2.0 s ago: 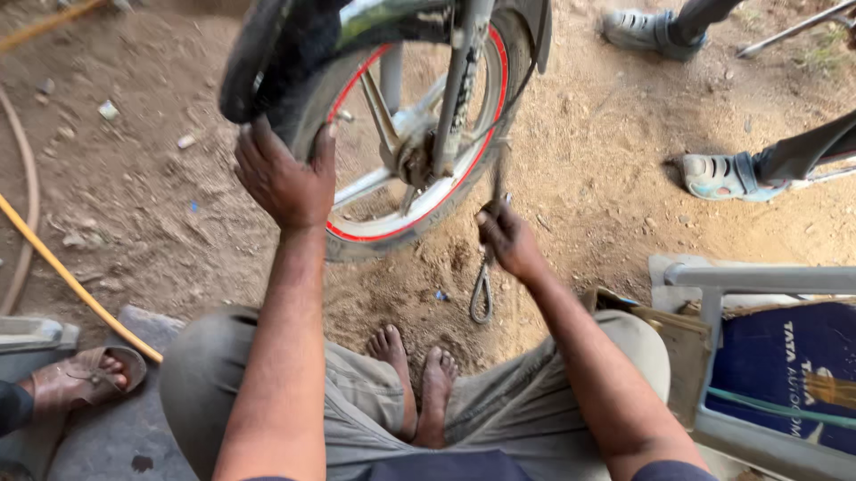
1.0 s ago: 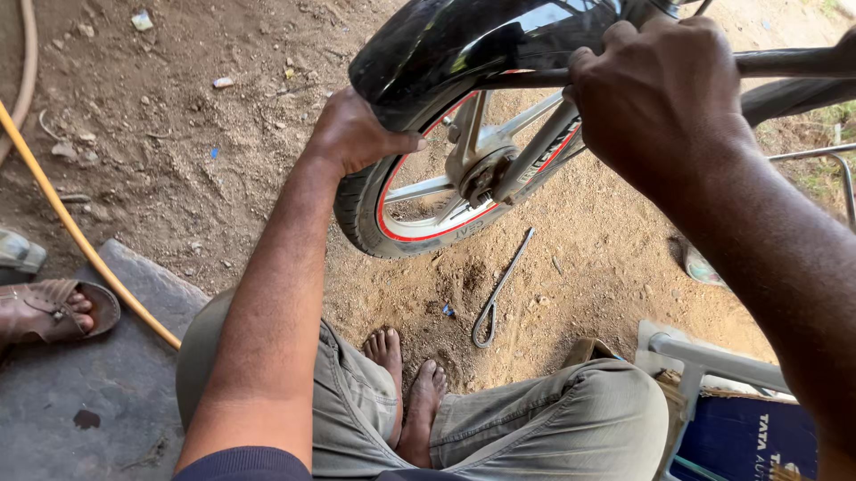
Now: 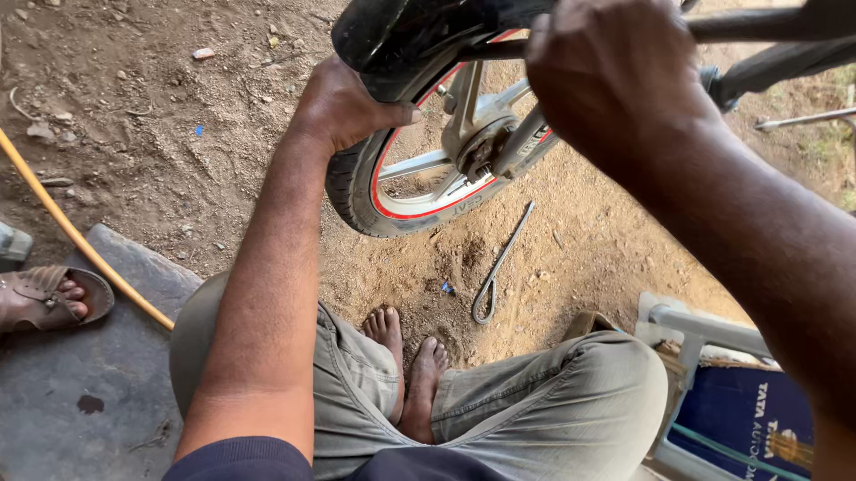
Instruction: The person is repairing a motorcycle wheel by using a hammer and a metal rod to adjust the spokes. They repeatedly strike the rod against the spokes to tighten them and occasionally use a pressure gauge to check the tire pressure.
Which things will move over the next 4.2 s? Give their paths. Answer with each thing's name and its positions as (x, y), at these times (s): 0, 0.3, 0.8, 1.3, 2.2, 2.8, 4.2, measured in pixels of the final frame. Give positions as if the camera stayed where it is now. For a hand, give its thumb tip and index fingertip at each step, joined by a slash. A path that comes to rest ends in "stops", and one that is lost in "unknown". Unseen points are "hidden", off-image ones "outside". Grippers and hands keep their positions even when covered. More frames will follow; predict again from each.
motorcycle front wheel with red-striped rim: (455, 134) (458, 131) (458, 123) (458, 115) (449, 110) (447, 112) (455, 127)
steel tire lever with socket end: (655, 33) (627, 134) (564, 151) (450, 158) (451, 161) (454, 160) (577, 28)
left hand: (414, 117)/(396, 74) (412, 118)/(373, 116) (403, 118)/(377, 72) (384, 101)/(305, 47) (330, 79)/(380, 76) (343, 67)/(386, 46) (361, 73)/(395, 58)
right hand: (562, 34)/(595, 50) (578, 114)/(578, 74) (602, 194)/(624, 207) (459, 202)/(469, 202) (458, 200)/(467, 197) (458, 203)/(468, 201) (637, 11)/(651, 18)

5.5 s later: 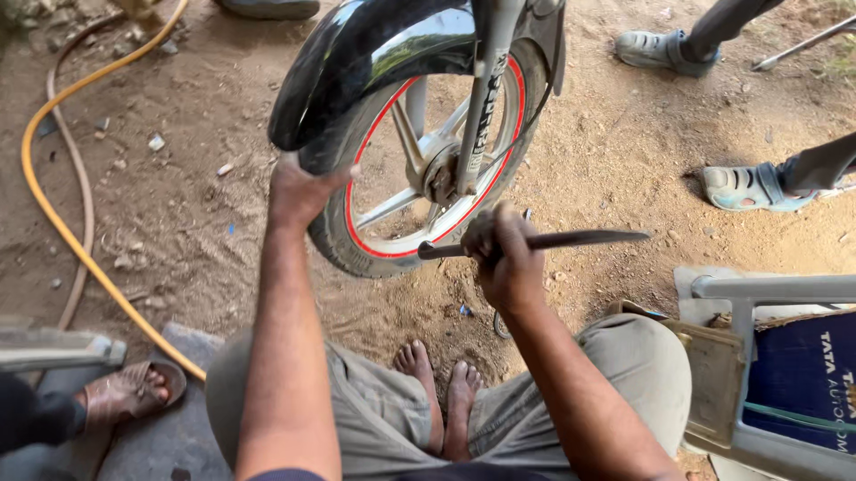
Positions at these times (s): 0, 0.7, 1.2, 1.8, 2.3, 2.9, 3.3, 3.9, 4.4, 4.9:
motorcycle front wheel with red-striped rim: (425, 160) (428, 156) (426, 164) (434, 182) (432, 171) (418, 200) (425, 192) (430, 208) (423, 209) (430, 212)
steel tire lever with socket end: (532, 243) (581, 178) (560, 267) hidden hidden hidden (527, 285) stops
left hand: (361, 170)/(327, 129) (369, 173)/(337, 134) (362, 174)/(315, 142) (404, 201)/(342, 180) (419, 288)/(363, 259) (411, 322)/(387, 293) (386, 309)/(383, 292) (418, 235)/(425, 238) (412, 252)/(413, 248) (435, 253)/(430, 252)
right hand: (518, 206)/(501, 239) (610, 137)/(552, 167) (542, 240)/(547, 255) (523, 113)/(509, 113) (528, 99)/(500, 111) (507, 120)/(487, 120) (474, 245)/(471, 246) (431, 255)/(431, 254) (429, 255)/(429, 255) (432, 248)/(431, 249)

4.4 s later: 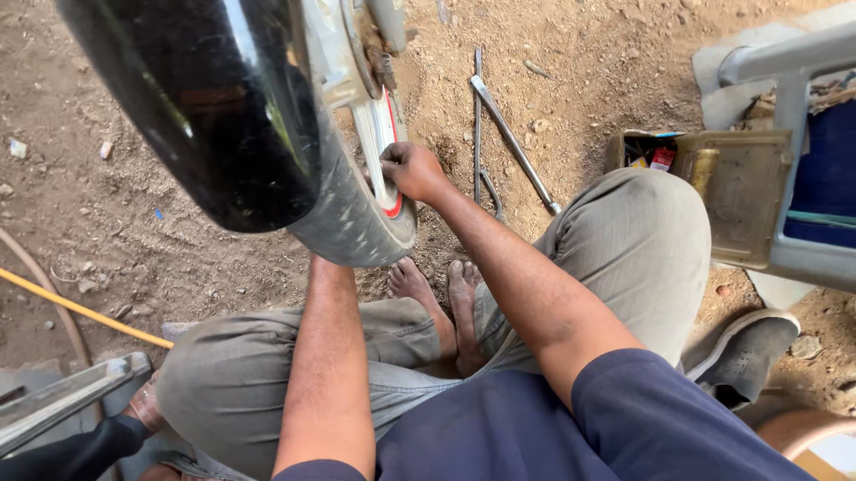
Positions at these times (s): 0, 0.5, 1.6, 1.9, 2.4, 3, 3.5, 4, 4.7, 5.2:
motorcycle front wheel with red-striped rim: (350, 114) (353, 120) (352, 127) (351, 120) (344, 119) (343, 121) (344, 121) (346, 121) (339, 117) (380, 174)
left hand: (360, 174)/(362, 165) (376, 179)/(372, 177) (365, 172)/(368, 168) (370, 165)/(372, 159) (379, 166)/(378, 161) (385, 164)/(384, 167) (392, 169)/(390, 164) (393, 172)/(392, 163) (386, 180)/(384, 168) (383, 167)/(388, 158)
right hand: (383, 168)/(384, 167) (382, 159)/(383, 159) (393, 150)/(394, 156) (387, 163)/(389, 158) (388, 167)/(388, 163) (383, 161)/(389, 151) (389, 149)/(391, 152) (385, 154)/(384, 146) (382, 154)/(381, 147) (387, 151)/(380, 158)

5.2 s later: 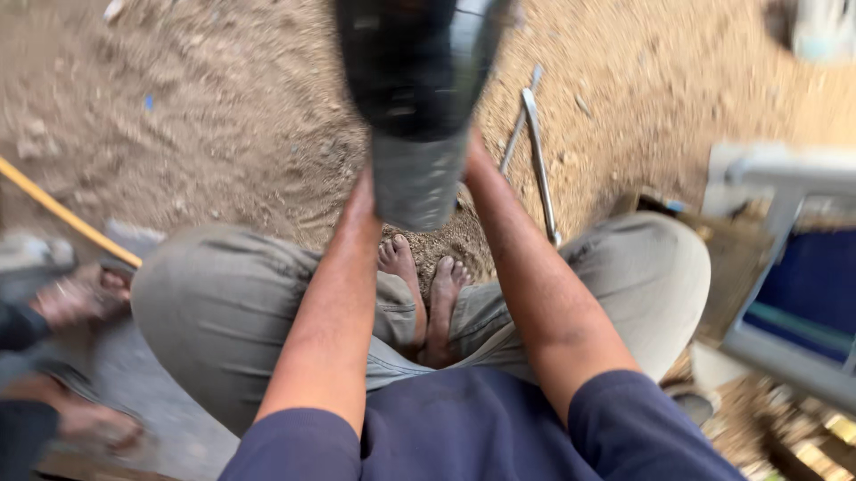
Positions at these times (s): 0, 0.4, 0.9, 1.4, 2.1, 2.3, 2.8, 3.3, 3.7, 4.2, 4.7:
motorcycle front wheel with red-striped rim: (417, 140) (476, 65) (503, 1) (494, 7) (505, 41) (481, 68) (414, 133) (409, 87) (407, 80) stops
left hand: (423, 134)/(428, 128) (437, 150)/(436, 143) (431, 135)/(434, 125) (418, 131)/(423, 122) (434, 140)/(429, 134) (425, 136)/(426, 132) (408, 110)/(428, 112) (398, 122)/(406, 121) (406, 127)/(411, 126) (411, 128)/(413, 126) (420, 131)/(419, 126)
right hand: (433, 120)/(422, 125) (423, 132)/(419, 118) (435, 119)/(435, 110) (434, 123)/(431, 120) (444, 133)/(448, 124) (451, 124)/(445, 118) (415, 131)/(423, 115) (414, 138)/(420, 127) (418, 128)/(424, 127) (419, 131)/(426, 130) (424, 125)/(424, 123)

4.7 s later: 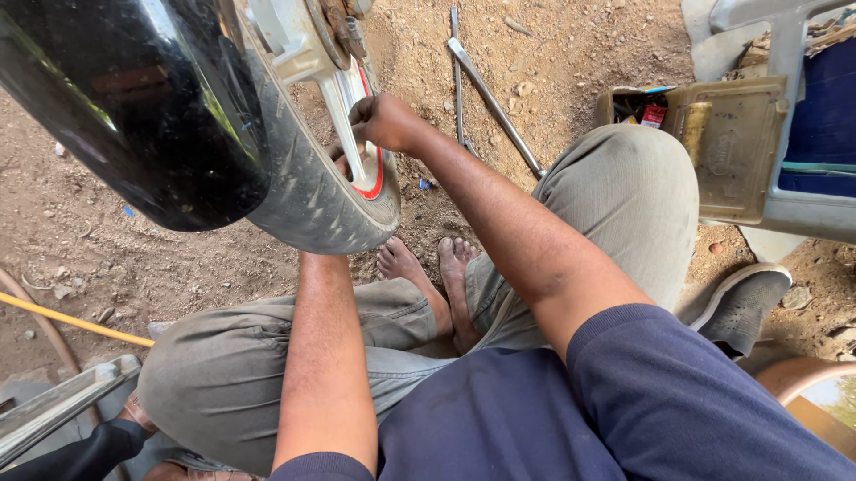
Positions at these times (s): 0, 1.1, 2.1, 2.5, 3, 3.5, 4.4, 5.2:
motorcycle front wheel with red-striped rim: (314, 96) (303, 93) (308, 95) (306, 92) (301, 92) stops
left hand: (340, 147)/(342, 140) (370, 152)/(360, 135) (352, 141)/(354, 139) (354, 144)/(350, 146) stops
right hand: (351, 134)/(351, 132) (351, 137)/(354, 130) (351, 117)/(352, 117) (364, 130)/(367, 134) (364, 135)/(365, 137) (365, 137)/(368, 139) (365, 145)/(368, 141) (365, 147)/(367, 134)

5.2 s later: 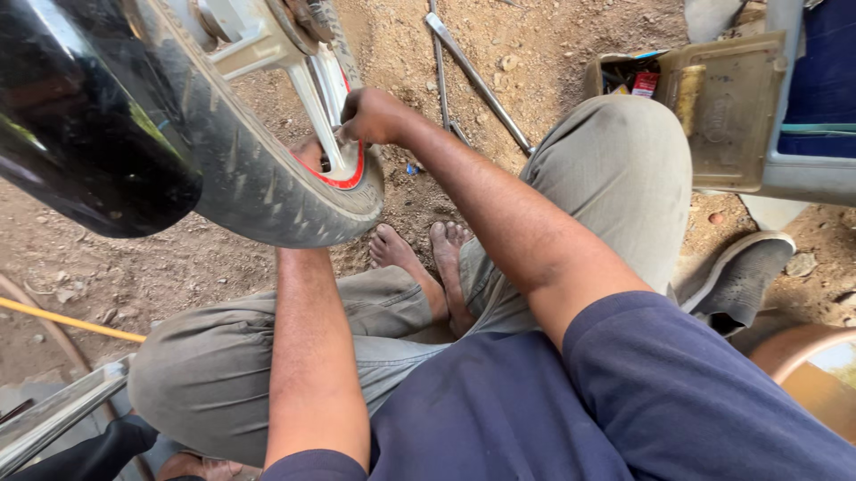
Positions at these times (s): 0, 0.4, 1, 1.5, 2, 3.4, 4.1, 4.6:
motorcycle front wheel with red-striped rim: (267, 83) (269, 87) (266, 90) (273, 89) (275, 92) (292, 120) (405, 44) outside
steel tire lever with socket end: (479, 84) (479, 84) (479, 84) (479, 84) (479, 84) (438, 77) (469, 101) (489, 116)
left hand: (328, 136)/(325, 141) (330, 136)/(326, 140) (330, 136)/(325, 140) (336, 136)/(335, 141) (342, 139)/(337, 136) (322, 137)/(310, 120) (271, 170)/(260, 178) (337, 97)/(326, 106)
right hand: (345, 138)/(347, 126) (350, 144)/(342, 140) (338, 136)/(344, 136) (341, 127)/(354, 133) (338, 122)/(348, 143) (422, 80)/(424, 84) (412, 114)/(419, 104) (446, 105)/(451, 100)

